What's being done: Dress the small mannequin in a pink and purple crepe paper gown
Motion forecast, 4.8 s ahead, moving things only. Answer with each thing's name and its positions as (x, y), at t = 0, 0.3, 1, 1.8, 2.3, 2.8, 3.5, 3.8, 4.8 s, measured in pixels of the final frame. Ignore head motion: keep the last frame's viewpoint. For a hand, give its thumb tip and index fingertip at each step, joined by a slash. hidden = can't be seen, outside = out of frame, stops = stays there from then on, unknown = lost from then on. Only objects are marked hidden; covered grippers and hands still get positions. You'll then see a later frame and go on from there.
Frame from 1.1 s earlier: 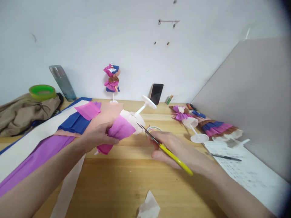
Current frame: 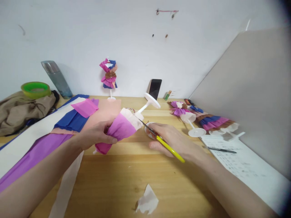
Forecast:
small mannequin in pink and purple gown: (121, 128) (121, 128) (119, 128) (116, 122) (113, 117) (110, 111) (110, 109) (109, 108) (103, 105)
scissors with red and yellow handles: (158, 139) (157, 138) (156, 137) (160, 131) (157, 170) (155, 167) (145, 171) stops
wide white crepe paper scrap: (148, 200) (148, 200) (148, 200) (148, 200) (148, 200) (148, 200) (148, 200) (133, 197) (130, 124)
triangular white crepe paper scrap: hidden hidden hidden (135, 126) (133, 125) (133, 125) (133, 125) (133, 125) (129, 122)
thin white crepe paper strip: hidden hidden hidden (138, 104) (129, 157) (132, 158) hidden hidden (134, 139)
left hand: (120, 142)/(121, 133) (120, 142)/(121, 134) (119, 141)/(119, 132) (116, 134)/(109, 128) unknown
right hand: (145, 143)/(156, 140) (145, 142)/(152, 141) (145, 140)/(155, 141) (153, 130)/(157, 139) (151, 195)/(144, 170) (155, 177)/(154, 167) unknown

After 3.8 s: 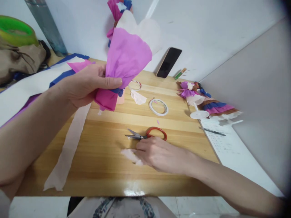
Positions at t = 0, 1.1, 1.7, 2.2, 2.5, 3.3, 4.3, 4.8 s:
small mannequin in pink and purple gown: (124, 62) (115, 57) (117, 60) (120, 62) (121, 61) (121, 66) (123, 67) (128, 95)
white tape roll: (158, 107) (158, 107) (158, 107) (158, 107) (157, 105) (153, 108) (142, 103) (137, 104)
wide white crepe paper scrap: (131, 156) (134, 96) (138, 91) (157, 94) hidden hidden hidden hidden
triangular white crepe paper scrap: (139, 97) (133, 93) hidden hidden hidden hidden hidden hidden
left hand: (125, 86)/(122, 85) (119, 76)/(118, 76) (121, 78)/(118, 82) (122, 80)/(120, 82) (125, 82)/(121, 84) (125, 84)/(123, 83) (126, 86)/(123, 87) (131, 100)/(131, 102)
right hand: (140, 157)/(142, 159) (137, 98)/(138, 101) (143, 89)/(140, 92) (156, 86)/(157, 90) (153, 102)/(158, 104) (154, 102)/(156, 101) (146, 100)/(151, 106) (146, 107)/(149, 110)

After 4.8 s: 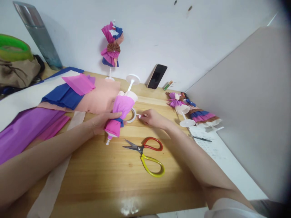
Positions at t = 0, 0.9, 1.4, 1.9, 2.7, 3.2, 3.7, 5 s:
small mannequin in pink and purple gown: (122, 109) (123, 109) (121, 105) (105, 78) (91, 65) (88, 59) (101, 72) (121, 108)
wide white crepe paper scrap: hidden hidden hidden hidden hidden hidden (136, 128) (130, 117)
left hand: (124, 114)/(124, 115) (127, 115)/(126, 117) (123, 112)/(126, 111) (106, 86)/(112, 89) (92, 74)/(102, 78) (88, 69)/(100, 78) (102, 81)/(107, 84) (125, 120)/(125, 112)
right hand: (139, 118)/(142, 121) (157, 104)/(155, 104) (159, 103)/(159, 104) (156, 107)/(157, 109) (144, 116)/(137, 115) (140, 119)/(140, 123) (136, 129)/(131, 129) (158, 159)/(144, 153)

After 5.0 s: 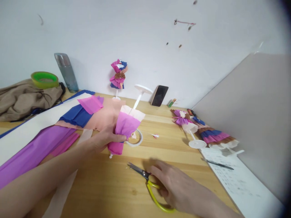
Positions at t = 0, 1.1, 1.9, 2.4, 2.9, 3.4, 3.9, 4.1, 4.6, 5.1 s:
small mannequin in pink and purple gown: (125, 128) (121, 140) (119, 141) (117, 136) (125, 150) (131, 157) (129, 150) (129, 149) (129, 147) (127, 140)
scissors with red and yellow handles: (149, 179) (161, 138) (158, 145) (159, 131) (169, 132) (161, 134) (157, 139) (158, 140) (159, 140) (160, 133)
left hand: (128, 140)/(129, 131) (109, 143)/(125, 151) (107, 141)/(121, 151) (106, 136)/(116, 146) (117, 156)/(130, 162) (123, 159)/(137, 168) (124, 142)/(137, 154) (125, 139)/(136, 152) (127, 141)/(135, 150) (129, 141)/(129, 143)
right hand: (165, 188)/(150, 178) (164, 152)/(143, 131) (156, 158)/(141, 135) (152, 138)/(148, 130) (156, 140)/(156, 123) (148, 139)/(147, 122) (145, 144)/(144, 132) (146, 145)/(143, 133) (147, 143)/(145, 133) (150, 138)/(146, 126)

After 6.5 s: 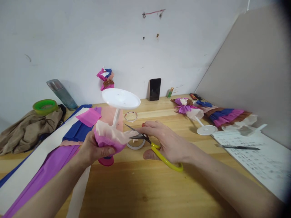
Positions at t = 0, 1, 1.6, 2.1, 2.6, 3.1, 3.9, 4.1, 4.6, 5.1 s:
small mannequin in pink and purple gown: (110, 139) (109, 137) (113, 141) (114, 142) (114, 141) (115, 141) (114, 140) (117, 142) (119, 143) (119, 142)
left hand: (116, 150)/(113, 143) (113, 146)/(113, 136) (118, 149)/(120, 139) (122, 150)/(126, 137) (121, 150)/(124, 138) (121, 150)/(124, 141) (123, 146)/(123, 139) (126, 150)/(125, 140) (127, 150)/(127, 141) (127, 148)/(125, 142)
right hand: (139, 158)/(134, 137) (139, 148)/(152, 145) (142, 156)/(142, 139) (140, 156)/(149, 146) (140, 157)/(143, 141) (138, 155)/(148, 146) (141, 155)/(145, 145) (140, 155)/(143, 146) stops

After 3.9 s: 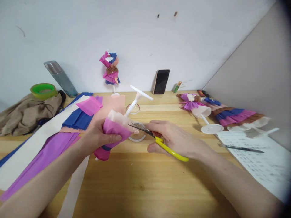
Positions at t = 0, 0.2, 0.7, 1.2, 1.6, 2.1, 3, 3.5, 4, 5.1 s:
small mannequin in pink and purple gown: (115, 130) (118, 132) (120, 133) (120, 133) (121, 134) (121, 135) (122, 134) (125, 136) stops
left hand: (124, 137)/(124, 130) (127, 142)/(127, 131) (129, 142)/(129, 133) (128, 140)/(126, 133) (129, 141)/(126, 136) (130, 142)/(130, 132) (131, 141)/(128, 135) (133, 142)/(128, 138) (134, 141)/(130, 138) (134, 141)/(127, 140)
right hand: (143, 148)/(147, 138) (142, 148)/(145, 138) (139, 146)/(144, 137) (140, 146)/(143, 139) (140, 148)/(145, 138) (143, 152)/(147, 140) (144, 147)/(145, 134) (140, 148)/(147, 138) (139, 147)/(146, 138) (138, 142)/(150, 142)

